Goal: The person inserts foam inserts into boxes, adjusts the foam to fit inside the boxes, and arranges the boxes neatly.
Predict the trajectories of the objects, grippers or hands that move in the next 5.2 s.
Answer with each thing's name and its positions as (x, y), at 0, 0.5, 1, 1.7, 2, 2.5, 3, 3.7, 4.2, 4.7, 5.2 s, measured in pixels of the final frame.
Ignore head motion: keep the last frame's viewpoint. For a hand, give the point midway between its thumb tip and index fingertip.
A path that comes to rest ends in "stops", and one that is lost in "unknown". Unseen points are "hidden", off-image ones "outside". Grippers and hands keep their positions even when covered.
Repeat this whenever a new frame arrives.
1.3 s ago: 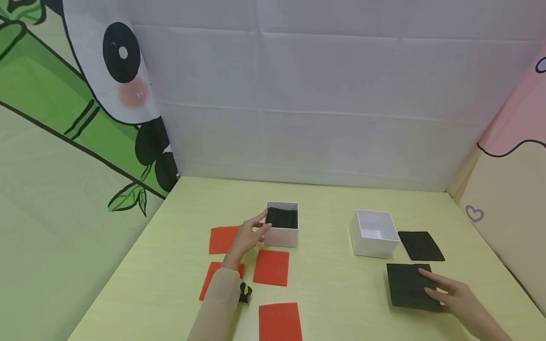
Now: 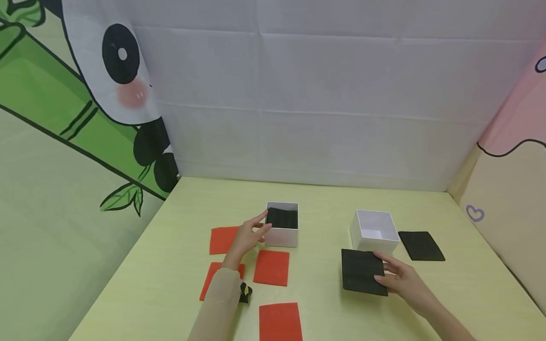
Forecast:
black foam square: (363, 272) (353, 266) (340, 254) (326, 237) (323, 232) (317, 223) (298, 224) (286, 211) (278, 218) stops
right hand: (364, 262) (355, 258) (343, 246) (328, 231) (326, 226) (320, 217) (303, 217) (290, 204) (281, 210) (278, 217) (279, 219)

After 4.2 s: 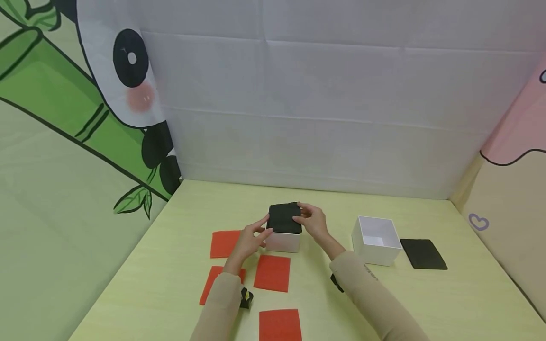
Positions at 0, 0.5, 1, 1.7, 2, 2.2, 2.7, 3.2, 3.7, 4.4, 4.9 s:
right hand: (288, 210) (285, 218) (286, 220) (273, 228) (272, 229) (272, 231) (272, 232) (272, 229) (280, 224) (289, 227) (302, 226)

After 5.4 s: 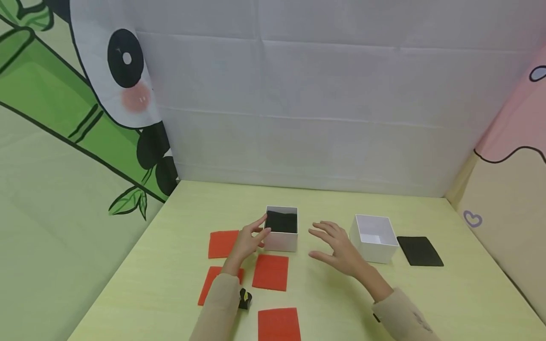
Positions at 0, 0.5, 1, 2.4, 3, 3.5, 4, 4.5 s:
right hand: (300, 242) (313, 249) (332, 250) (377, 254) (393, 250) (400, 245) (399, 241) (398, 238)

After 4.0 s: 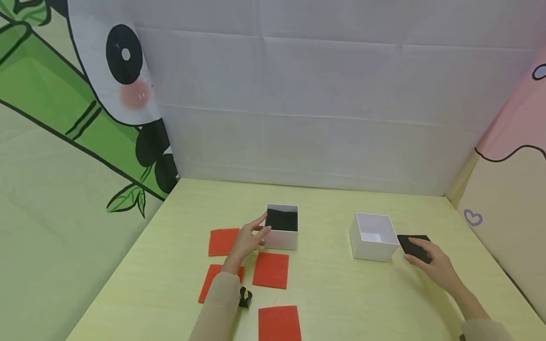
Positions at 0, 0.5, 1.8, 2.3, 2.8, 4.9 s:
black foam square: (420, 249) (420, 249) (420, 250) (420, 250) (423, 250) (429, 266)
right hand: (398, 247) (397, 243) (401, 245) (404, 248) (408, 248) (430, 261)

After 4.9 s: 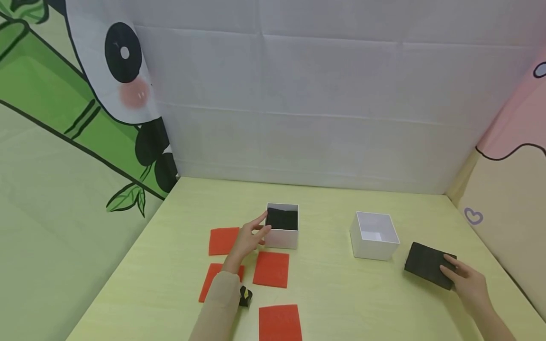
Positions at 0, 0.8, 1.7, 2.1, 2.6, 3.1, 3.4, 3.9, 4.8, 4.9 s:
black foam square: (431, 265) (417, 277) (387, 290) (372, 283) (353, 275) (332, 264) (326, 254) (320, 229) (289, 219) (288, 218)
right hand: (431, 260) (417, 270) (387, 281) (370, 274) (349, 265) (334, 255) (329, 248) (323, 222) (293, 212) (290, 211)

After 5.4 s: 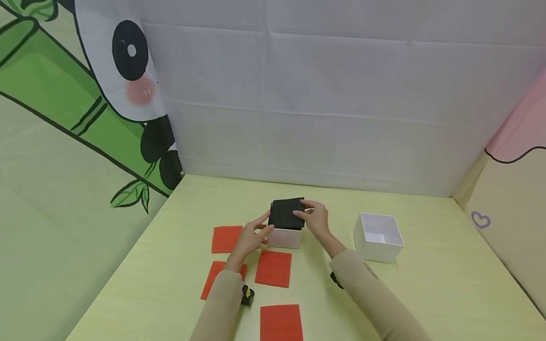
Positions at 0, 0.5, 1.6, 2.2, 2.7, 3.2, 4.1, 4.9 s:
right hand: (289, 206) (287, 211) (274, 222) (265, 232) (273, 234) (273, 231) (285, 225) (300, 230)

